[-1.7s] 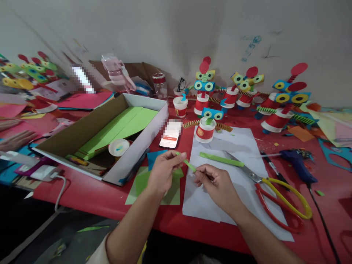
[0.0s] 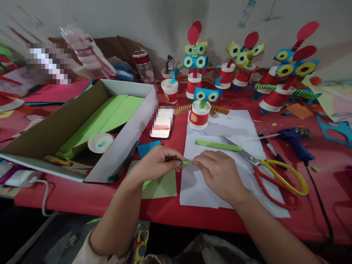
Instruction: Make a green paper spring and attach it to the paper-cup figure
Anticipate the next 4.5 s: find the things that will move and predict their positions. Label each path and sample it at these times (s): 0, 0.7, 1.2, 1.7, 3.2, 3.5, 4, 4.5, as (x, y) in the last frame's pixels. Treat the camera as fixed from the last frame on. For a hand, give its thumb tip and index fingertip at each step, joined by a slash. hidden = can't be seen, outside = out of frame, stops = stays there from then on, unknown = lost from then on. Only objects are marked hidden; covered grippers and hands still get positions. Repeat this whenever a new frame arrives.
folded green paper strip: (188, 163) (192, 158) (193, 158) (189, 151) (203, 149) stops
folded green paper strip: (218, 145) (218, 145) (218, 145) (218, 145) (208, 186) (206, 184) (205, 182) (204, 181)
left hand: (183, 164)/(188, 165) (190, 156)/(187, 152) (191, 157)/(190, 157) (171, 144)/(168, 149) (200, 200)/(207, 198) (199, 194)/(204, 190) (194, 184)/(193, 185) (191, 182)/(189, 183)
right hand: (200, 162)/(193, 165) (199, 158)/(195, 162) (197, 159)/(194, 163) (207, 154)/(203, 159) (218, 194)/(210, 191) (215, 191)/(209, 192) (217, 183)/(220, 187) (217, 184)/(221, 187)

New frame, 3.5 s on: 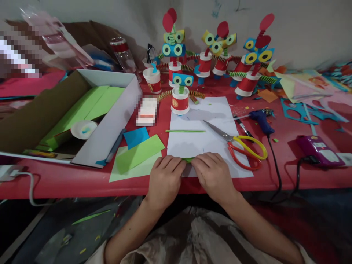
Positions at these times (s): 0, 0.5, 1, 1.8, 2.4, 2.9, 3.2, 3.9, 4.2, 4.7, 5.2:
left hand: (181, 166)/(185, 163) (178, 160)/(177, 161) (175, 158)/(173, 160) (164, 159)/(169, 161) (174, 159)/(176, 162) (173, 159)/(174, 163) (173, 159)/(170, 162) (167, 159)/(172, 156) (156, 162)/(168, 154) (196, 173)/(201, 164) (197, 176)/(203, 165)
right hand: (195, 163)/(191, 165) (197, 157)/(199, 160) (198, 159)/(200, 160) (202, 157)/(201, 160) (193, 160)/(192, 163) (193, 160)/(194, 163) (195, 160)/(196, 162) (209, 161)/(206, 161) (209, 161)/(206, 157) (209, 160)/(204, 157) (210, 158)/(203, 161)

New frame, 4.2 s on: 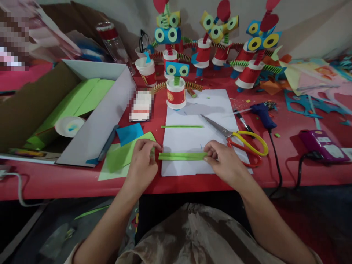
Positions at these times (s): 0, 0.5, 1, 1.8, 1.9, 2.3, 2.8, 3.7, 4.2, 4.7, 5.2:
left hand: (150, 160)/(163, 151) (193, 171)/(198, 161) (194, 174)/(200, 163) (195, 173)/(202, 162) (195, 173)/(202, 162) (187, 171)/(196, 159) (181, 161)/(186, 158) (163, 160)/(171, 156) (159, 166)/(167, 157) (178, 160)/(185, 157) (177, 159)/(184, 160)
right hand: (207, 158)/(204, 154) (207, 157)/(201, 154) (208, 155)/(200, 158) (215, 159)/(204, 155) (217, 159)/(205, 153) (199, 176)/(192, 154) (195, 176)/(190, 157) (194, 175)/(191, 157) (194, 175)/(191, 157) (196, 175)/(192, 158) (192, 158)/(190, 162)

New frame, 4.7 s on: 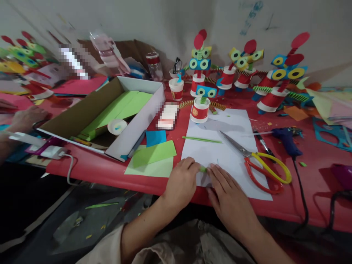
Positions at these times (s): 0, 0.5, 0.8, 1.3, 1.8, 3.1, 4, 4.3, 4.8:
folded green paper strip: (202, 169) (203, 169) (195, 160) (179, 133) (177, 126) (177, 121) (176, 121) (182, 121) (180, 123)
left hand: (196, 170)/(202, 168) (194, 168)/(201, 171) (187, 155)/(189, 163) (186, 137)/(187, 141) (191, 125)/(193, 127) (196, 127)/(195, 124) (196, 127)/(189, 123) (192, 123)/(189, 119) (189, 127)/(188, 123)
right hand: (210, 188)/(208, 171) (208, 171)/(206, 174) (205, 159)/(199, 164) (190, 135)/(192, 137) (194, 130)/(195, 130) (199, 127)/(198, 128) (200, 128)/(202, 127) (203, 128)/(199, 127) (199, 131)/(194, 126)

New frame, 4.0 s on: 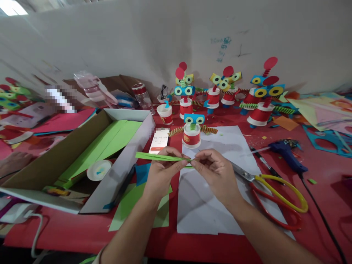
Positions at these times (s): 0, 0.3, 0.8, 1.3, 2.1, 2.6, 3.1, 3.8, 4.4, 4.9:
folded green paper strip: (165, 158) (172, 155) (171, 157) (170, 157) (189, 145) (198, 159) (195, 160) (191, 162) (192, 158) (189, 160)
left hand: (188, 161)/(180, 157) (183, 156)/(180, 151) (181, 161)/(179, 156) (156, 150)/(160, 149) (184, 158)/(184, 157) (189, 164)/(191, 167) (186, 166)/(190, 166) (190, 166)/(195, 160) (184, 158)/(187, 162) (182, 159)/(186, 162)
right hand: (193, 162)/(195, 160) (196, 160)/(192, 159) (193, 164)/(186, 159) (192, 168)/(184, 167) (183, 175)/(186, 175) (189, 163)/(190, 165) (193, 164)/(190, 166) (203, 160)/(203, 156) (194, 159)/(197, 156) (195, 156)/(198, 156)

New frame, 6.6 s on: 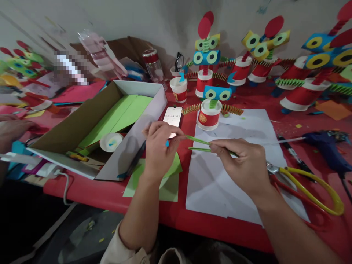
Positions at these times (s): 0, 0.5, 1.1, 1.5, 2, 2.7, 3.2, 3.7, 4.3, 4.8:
folded green paper strip: (207, 150) (207, 150) (207, 150) (207, 150) (207, 150) (207, 150) (207, 150) (215, 156) (190, 161) (194, 157)
folded green paper strip: (206, 143) (199, 150) (193, 145) (186, 142) (192, 142) (188, 146) (204, 137) outside (250, 131) (255, 147)
left hand: (183, 134)/(182, 135) (197, 143)/(192, 142) (190, 137)/(187, 136) (184, 135)/(179, 135) (191, 137)/(188, 135) (177, 135)/(171, 135) (167, 126)/(169, 129) (208, 152)/(213, 155) (185, 161)/(191, 163) (179, 157)/(184, 160)
right hand: (214, 145)/(207, 147) (206, 153)/(202, 157) (204, 152)/(200, 160) (202, 153)/(200, 161) (197, 162)/(197, 142) (204, 156)/(199, 167) (222, 148)/(213, 152) (293, 127)/(284, 132) (223, 158)/(221, 161) (228, 158)/(223, 158)

